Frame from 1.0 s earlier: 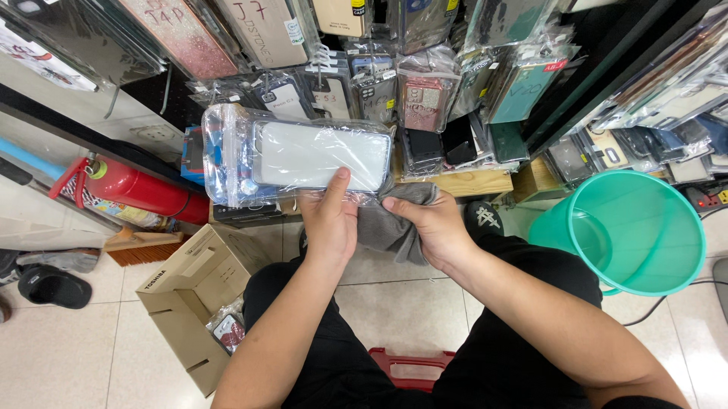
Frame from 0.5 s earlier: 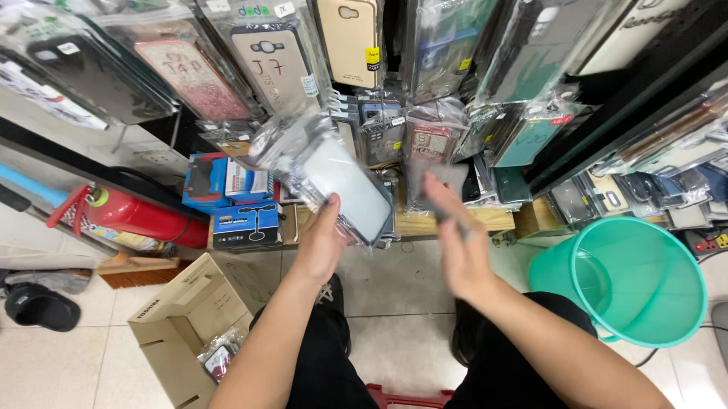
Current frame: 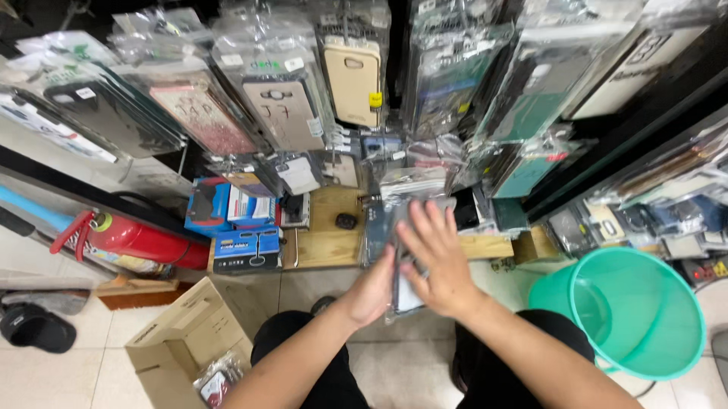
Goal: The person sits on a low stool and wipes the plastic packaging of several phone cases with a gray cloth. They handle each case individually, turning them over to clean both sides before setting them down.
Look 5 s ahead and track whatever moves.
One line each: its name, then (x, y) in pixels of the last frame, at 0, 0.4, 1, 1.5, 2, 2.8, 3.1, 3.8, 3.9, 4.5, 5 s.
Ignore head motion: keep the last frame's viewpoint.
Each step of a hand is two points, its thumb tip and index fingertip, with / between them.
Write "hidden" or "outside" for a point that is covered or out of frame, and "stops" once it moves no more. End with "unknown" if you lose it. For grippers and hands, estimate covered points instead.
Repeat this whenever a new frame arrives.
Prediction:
phone case in clear plastic bag: (400, 244) (411, 269) (417, 296) (404, 277) (399, 282) (389, 271) (393, 269) (398, 285) (396, 282) (389, 309) (396, 301)
gray cloth: (419, 225) (461, 226) (426, 242) (409, 238) (431, 243) (400, 241) (390, 262) (439, 249) (445, 235) (392, 256) (414, 237)
left hand: (386, 230)/(432, 232) (404, 279)/(388, 248) (410, 321)/(415, 250) (406, 287)/(423, 260) (393, 289)/(403, 252) (405, 267)/(410, 231) (394, 277)/(395, 227) (395, 274)/(388, 216) (392, 273)/(384, 213) (332, 239)/(388, 235) (385, 278)/(408, 241)
right hand: (399, 266)/(395, 224) (492, 216)/(475, 217) (423, 288)/(402, 232) (417, 289)/(390, 253) (450, 262)/(416, 244) (395, 271)/(390, 235) (379, 303)/(370, 266) (445, 219)/(437, 224) (447, 215)/(428, 216) (375, 325)/(358, 267) (395, 248)/(395, 214)

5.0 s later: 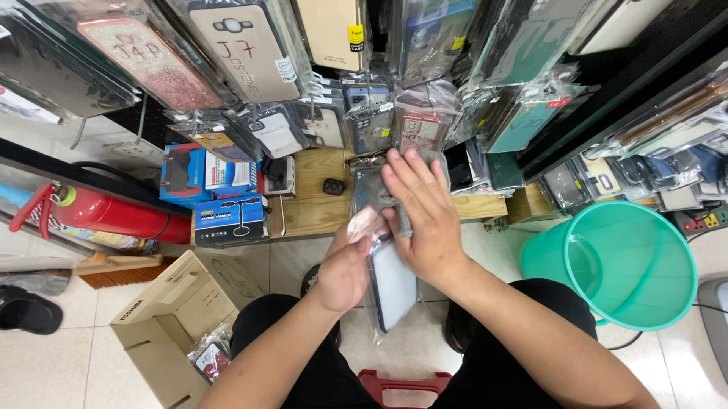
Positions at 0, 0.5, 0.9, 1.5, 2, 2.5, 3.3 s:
phone case in clear plastic bag: (387, 264) (373, 231) (371, 234) (383, 245) (373, 258) (386, 274) (362, 227)
gray cloth: (404, 193) (439, 183) (385, 206) (430, 184) (378, 208) (392, 199) (359, 243)
left hand: (373, 240)/(397, 199) (342, 205)/(362, 162) (356, 217)/(373, 179) (339, 208)/(377, 172) (322, 203)/(376, 182) (327, 216)/(384, 188) (310, 202)/(346, 165)
right hand: (383, 207)/(382, 168) (442, 178)/(425, 158) (380, 240)/(373, 187) (432, 189)/(414, 158) (362, 263)/(349, 205) (371, 234)/(360, 183) (363, 291)/(333, 249)

